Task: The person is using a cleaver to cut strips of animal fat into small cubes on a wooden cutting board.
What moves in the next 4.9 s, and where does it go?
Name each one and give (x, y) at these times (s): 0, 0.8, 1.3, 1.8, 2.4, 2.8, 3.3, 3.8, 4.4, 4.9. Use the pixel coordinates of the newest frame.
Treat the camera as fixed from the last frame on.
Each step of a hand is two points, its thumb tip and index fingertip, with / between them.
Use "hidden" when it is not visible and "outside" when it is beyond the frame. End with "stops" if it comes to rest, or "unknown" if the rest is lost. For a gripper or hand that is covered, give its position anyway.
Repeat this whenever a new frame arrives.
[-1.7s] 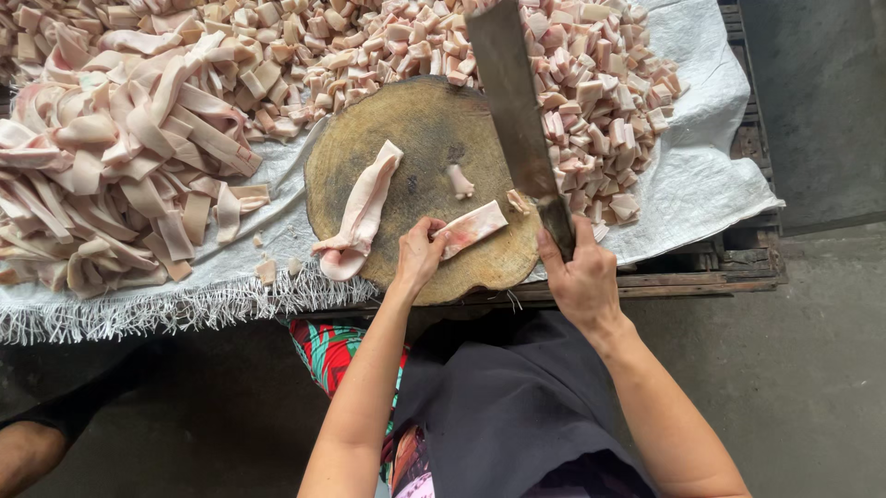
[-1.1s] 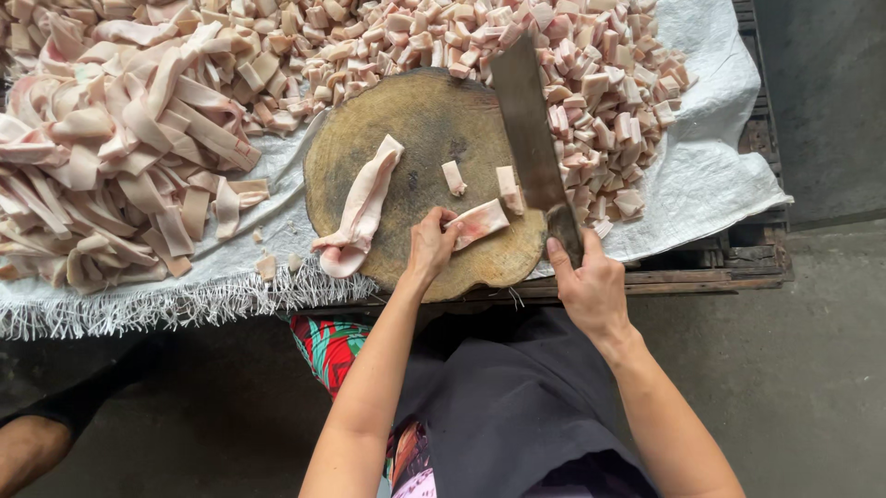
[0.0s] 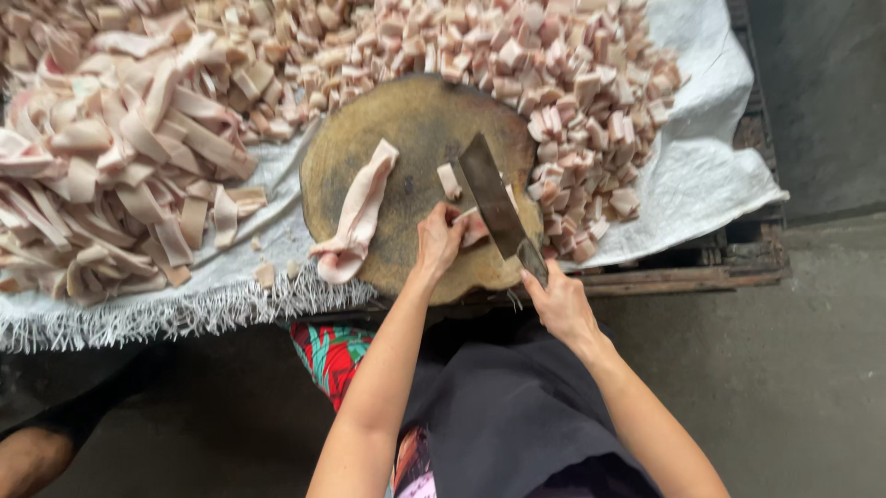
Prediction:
steel cleaver: (496, 201) (486, 189) (546, 201) (531, 204) (535, 172) (533, 198) (530, 196) (531, 191) (456, 229) (440, 198)
long pink fat strip: (353, 225) (353, 225) (353, 225) (353, 225) (353, 225) (364, 217) (365, 209) (460, 209) (469, 211) (468, 206)
flat white fat strip: (378, 166) (378, 166) (378, 166) (378, 166) (378, 166) (378, 166) (384, 172) (363, 199) stops
handful of fat cubes: hidden (508, 200) (501, 207) (508, 194) (380, 47) hidden hidden hidden hidden hidden
left hand: (465, 217)/(458, 215) (477, 225)/(473, 215) (507, 190)/(485, 166) (511, 217)/(504, 171) (387, 72)/(388, 51) (360, 218)/(345, 201) (375, 172)/(383, 165) (432, 204)/(418, 190) (434, 228)/(413, 209) (438, 227)/(427, 229)
right hand: (526, 276)/(537, 274) (514, 260)/(527, 258) (558, 276)/(566, 277) (531, 280)/(537, 285) (548, 259)/(560, 254) (549, 266)/(568, 260) (547, 266)/(566, 263) (547, 264)/(560, 260) (493, 294)/(510, 283) (465, 266)/(484, 257)

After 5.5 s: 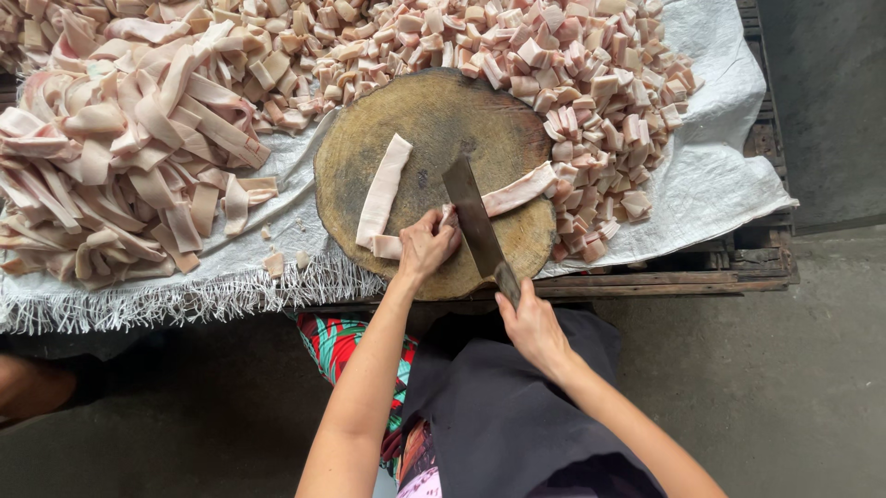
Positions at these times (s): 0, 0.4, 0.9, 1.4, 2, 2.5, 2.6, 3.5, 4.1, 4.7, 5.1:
steel cleaver: (476, 224) (451, 155) (473, 156) (482, 193) (452, 217) (507, 223) (538, 202) (524, 139) (563, 102) (550, 102) (510, 186)
long pink fat strip: (498, 202) (505, 210) (508, 203) (512, 202) (509, 205) (509, 205) (509, 205) (487, 213) (486, 219) (482, 219) (478, 223)
twisted pink fat strip: hidden hidden hidden hidden (433, 246) (394, 214) (396, 206) (388, 199) stops
left hand: (448, 223)/(443, 220) (450, 233)/(448, 225) (449, 234)/(433, 207) (434, 226)/(425, 222) (424, 227)/(419, 219) (372, 174)/(371, 162) (380, 171)/(373, 157) (439, 227)/(433, 221) (450, 228)/(446, 223) (454, 224)/(453, 221) (455, 227)/(446, 226)
right hand: (500, 297)/(518, 287) (469, 228)/(490, 217) (503, 238)/(516, 237) (507, 266)/(522, 263) (488, 288)/(506, 274) (536, 302)/(544, 305) (555, 287)/(564, 289) (542, 243)/(562, 239) (566, 231)/(581, 223) (565, 228)/(577, 224) (539, 252)/(555, 252)

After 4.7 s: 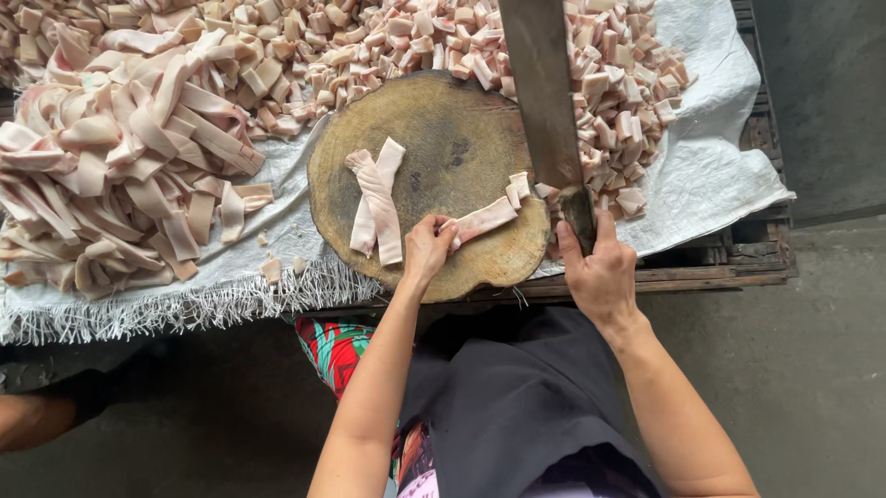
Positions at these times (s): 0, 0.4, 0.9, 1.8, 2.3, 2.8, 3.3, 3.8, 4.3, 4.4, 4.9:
steel cleaver: (545, 104) (508, 188) (490, 198) (496, 213) (493, 222) (514, 189) (498, 107) (468, 164) (492, 205) (485, 233) (529, 200)
twisted pink fat strip: (379, 203) (379, 203) (379, 203) (379, 203) (379, 203) (379, 203) (379, 203) (379, 203) (379, 203) (386, 205) (391, 177)
flat white fat strip: (377, 194) (377, 194) (377, 194) (377, 194) (377, 194) (377, 194) (377, 194) (377, 194) (377, 194) (380, 196) (393, 159)
left hand: (453, 226)/(451, 223) (453, 229)/(445, 228) (461, 226)/(453, 229) (457, 227)/(452, 228) (457, 237)/(453, 237) (467, 207)/(469, 202) (441, 207)/(435, 197) (470, 214)/(462, 209) (386, 205)/(366, 191) (393, 219)/(366, 213) (405, 175)/(397, 152)
right hand: (562, 230)/(575, 225) (538, 254)/(554, 253) (519, 265)/(538, 256) (526, 284)/(546, 280) (525, 291)/(545, 286) (537, 264)/(547, 265) (523, 248)/(535, 241) (494, 233)/(515, 232) (538, 285)/(550, 271) (533, 299)/(547, 284) (553, 272)/(569, 272)

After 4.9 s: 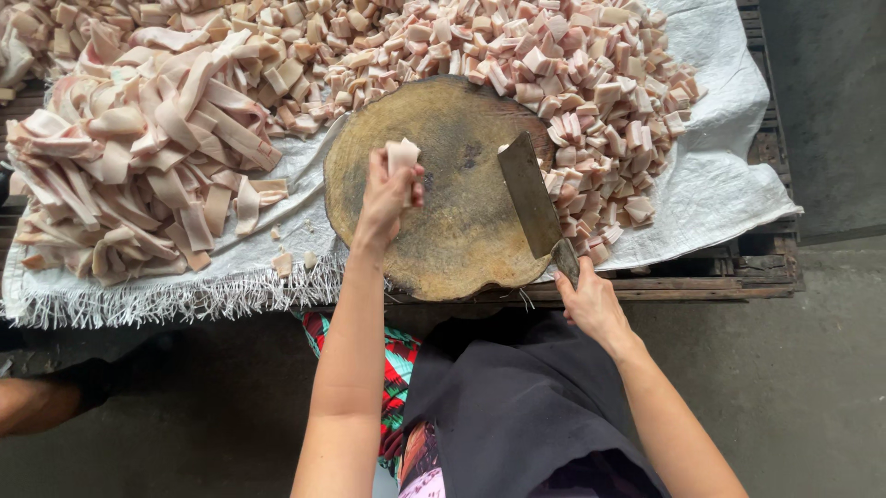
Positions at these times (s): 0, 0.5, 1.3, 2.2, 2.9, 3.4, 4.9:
steel cleaver: (533, 202) (531, 197) (496, 197) (496, 191) (512, 167) (491, 190) (467, 201)
twisted pink fat strip: (399, 177) (465, 219) (439, 235) (462, 233) (471, 227) (475, 225) (473, 237)
flat white fat strip: (401, 159) (392, 194) stops
left hand: (412, 175)/(405, 153) (442, 251)/(434, 229) (419, 243)/(409, 239) (444, 236)/(439, 230) (461, 226)/(457, 221) (458, 235)/(451, 224) (474, 244)/(463, 231)
right hand: (556, 273)/(572, 273) (552, 266)/(564, 263) (529, 263)/(549, 257) (531, 253)/(546, 253) (543, 240)/(558, 234) (525, 260)/(543, 256) (496, 265)/(517, 258)

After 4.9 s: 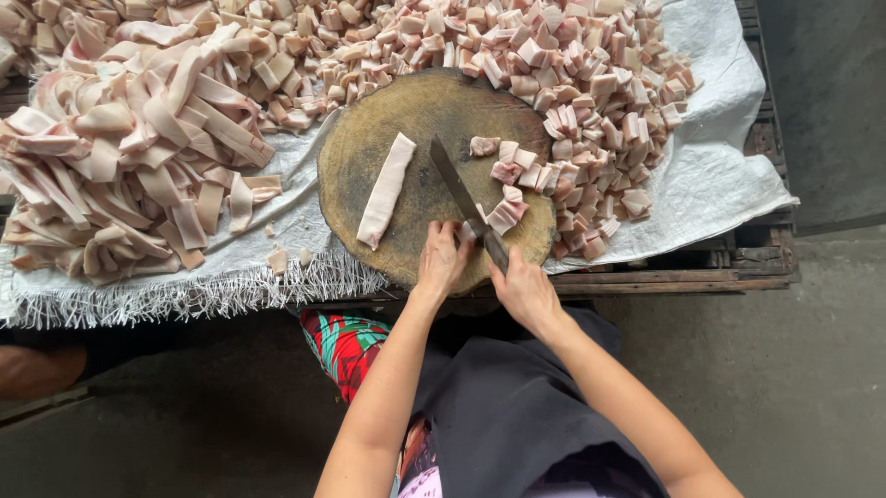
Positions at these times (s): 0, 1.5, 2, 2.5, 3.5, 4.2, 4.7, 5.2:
steel cleaver: (462, 196) (510, 87) (559, 98) (554, 179) (509, 167) (510, 159) (489, 173) (498, 130)
flat white fat strip: (386, 191) (386, 191) (398, 207) (453, 130) (464, 224) (454, 210) (456, 212) (464, 208)
handful of fat cubes: (514, 177) outside hidden hidden hidden hidden hidden hidden
left hand: (469, 240)/(458, 226) (408, 59)/(401, 23) (399, 242)/(380, 234) (448, 142)/(456, 134) (429, 244)/(428, 232) (414, 223)/(412, 212) (420, 220)/(417, 211) (433, 216)/(431, 208)
right hand: (491, 261)/(513, 254) (533, 163)/(543, 168) (559, 176)/(571, 179) (566, 254)/(585, 243) (537, 235)/(549, 239) (541, 224)/(558, 220) (515, 240)/(536, 234) (526, 229)/(540, 234)

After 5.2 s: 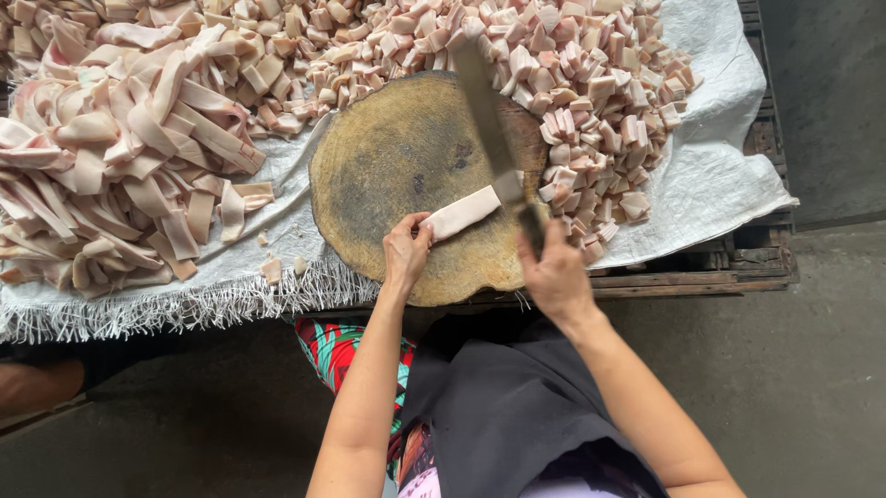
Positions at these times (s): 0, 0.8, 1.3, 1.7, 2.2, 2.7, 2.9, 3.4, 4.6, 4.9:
steel cleaver: (493, 138) (481, 189) (472, 181) (490, 160) (464, 189) (449, 183) (447, 199) (432, 169) (446, 173) (454, 159)
left hand: (428, 224)/(426, 214) (432, 228)/(430, 222) (448, 221)/(447, 217) (449, 221)/(448, 217) (448, 220)/(446, 217) (429, 225)/(425, 214) (447, 225)/(439, 216) (451, 231)/(443, 226) (461, 228)/(451, 212) (467, 244)/(458, 237)
right hand: (522, 239)/(537, 243) (512, 257)/(532, 253) (503, 256)/(519, 254) (523, 247)/(537, 247) (500, 259)/(522, 256) (488, 265)/(506, 257) (485, 270)/(505, 263) (463, 238)/(485, 230) (478, 243)/(497, 237) (488, 223)/(499, 226)

